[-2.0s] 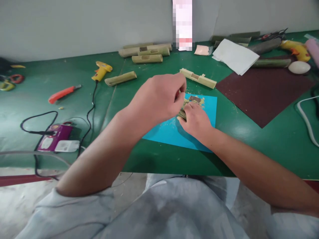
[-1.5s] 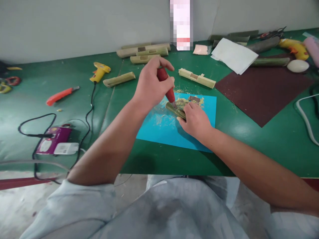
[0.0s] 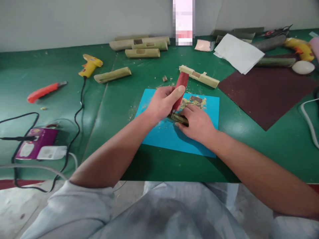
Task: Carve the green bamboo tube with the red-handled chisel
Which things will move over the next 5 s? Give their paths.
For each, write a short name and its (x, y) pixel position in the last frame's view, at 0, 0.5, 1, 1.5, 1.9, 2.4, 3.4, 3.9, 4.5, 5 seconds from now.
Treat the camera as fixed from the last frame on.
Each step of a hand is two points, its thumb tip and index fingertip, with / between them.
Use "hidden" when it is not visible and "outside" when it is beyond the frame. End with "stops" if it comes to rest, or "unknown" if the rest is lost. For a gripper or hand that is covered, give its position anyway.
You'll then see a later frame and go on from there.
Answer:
red-handled chisel: (179, 93) (173, 90) (173, 93) (175, 98) (167, 99) (164, 96) (160, 97) (163, 102) (165, 103) (166, 104)
left hand: (186, 84)/(179, 102) (184, 98)/(179, 93) (188, 105)/(177, 96) (191, 114)/(179, 109) (185, 108)/(174, 105) (177, 100)/(174, 106) (171, 111)/(172, 101) (173, 110)/(175, 108) (170, 111)/(179, 108) (177, 111)/(178, 110)
right hand: (178, 122)/(180, 118) (179, 122)/(181, 120) (179, 123)/(180, 120) (176, 127)/(176, 119) (176, 127)/(180, 123) (177, 127)/(181, 124) (181, 121)/(184, 118) stops

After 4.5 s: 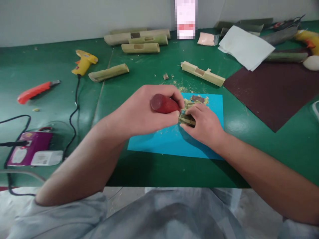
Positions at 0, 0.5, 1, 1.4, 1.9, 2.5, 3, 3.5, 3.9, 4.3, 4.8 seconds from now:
red-handled chisel: (168, 106) (170, 106) (165, 102) (167, 105) (164, 101) (166, 103) (168, 104) (162, 104) (157, 93) (165, 96) (167, 98)
left hand: (174, 114)/(184, 111) (182, 114)/(183, 113) (186, 100)/(177, 106) (185, 103)/(179, 110) (184, 98)/(178, 106) (186, 101)/(180, 107) (185, 101)/(181, 109) (181, 96)/(175, 109) (178, 86)/(171, 102) (186, 91)/(177, 102) (186, 96)/(181, 103)

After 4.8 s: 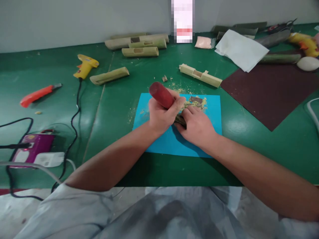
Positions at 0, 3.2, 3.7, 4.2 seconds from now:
red-handled chisel: (166, 99) (158, 97) (160, 98) (160, 105)
left hand: (184, 96)/(179, 103) (176, 93)/(175, 103) (181, 94)/(176, 105) (176, 99)/(176, 103)

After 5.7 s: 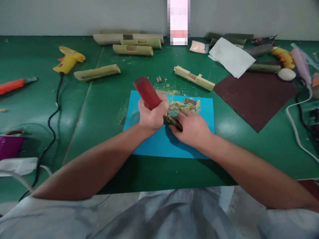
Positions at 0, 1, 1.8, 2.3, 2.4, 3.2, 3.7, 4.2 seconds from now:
red-handled chisel: (152, 99) (145, 95) (149, 93) (156, 96) (156, 96) (156, 96) (157, 96) (154, 95)
left hand: (170, 98)/(165, 112) (166, 87)/(160, 106) (167, 92)/(163, 106) (175, 90)/(168, 104) (176, 91)/(168, 103) (176, 92)/(169, 105) (175, 93)/(170, 104) (173, 91)/(168, 103)

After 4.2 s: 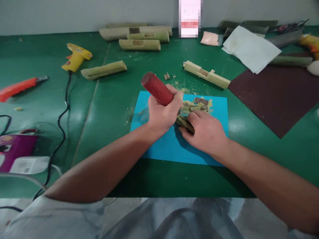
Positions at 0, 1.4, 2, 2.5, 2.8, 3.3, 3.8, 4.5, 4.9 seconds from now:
red-handled chisel: (163, 94) (168, 95) (162, 94) (157, 90) (164, 95) (165, 96) (161, 92) (160, 90) (166, 92)

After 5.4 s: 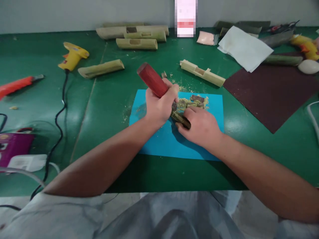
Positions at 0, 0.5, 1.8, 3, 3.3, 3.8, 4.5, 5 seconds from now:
red-handled chisel: (158, 87) (156, 91) (162, 90) (163, 90) (158, 89) (158, 96) stops
left hand: (181, 82)/(173, 98) (175, 94)/(169, 106) (184, 85)/(176, 100) (185, 84)/(176, 100) (171, 85)/(174, 102) (178, 90)/(170, 101) (178, 92)/(170, 102) (177, 93)/(172, 105)

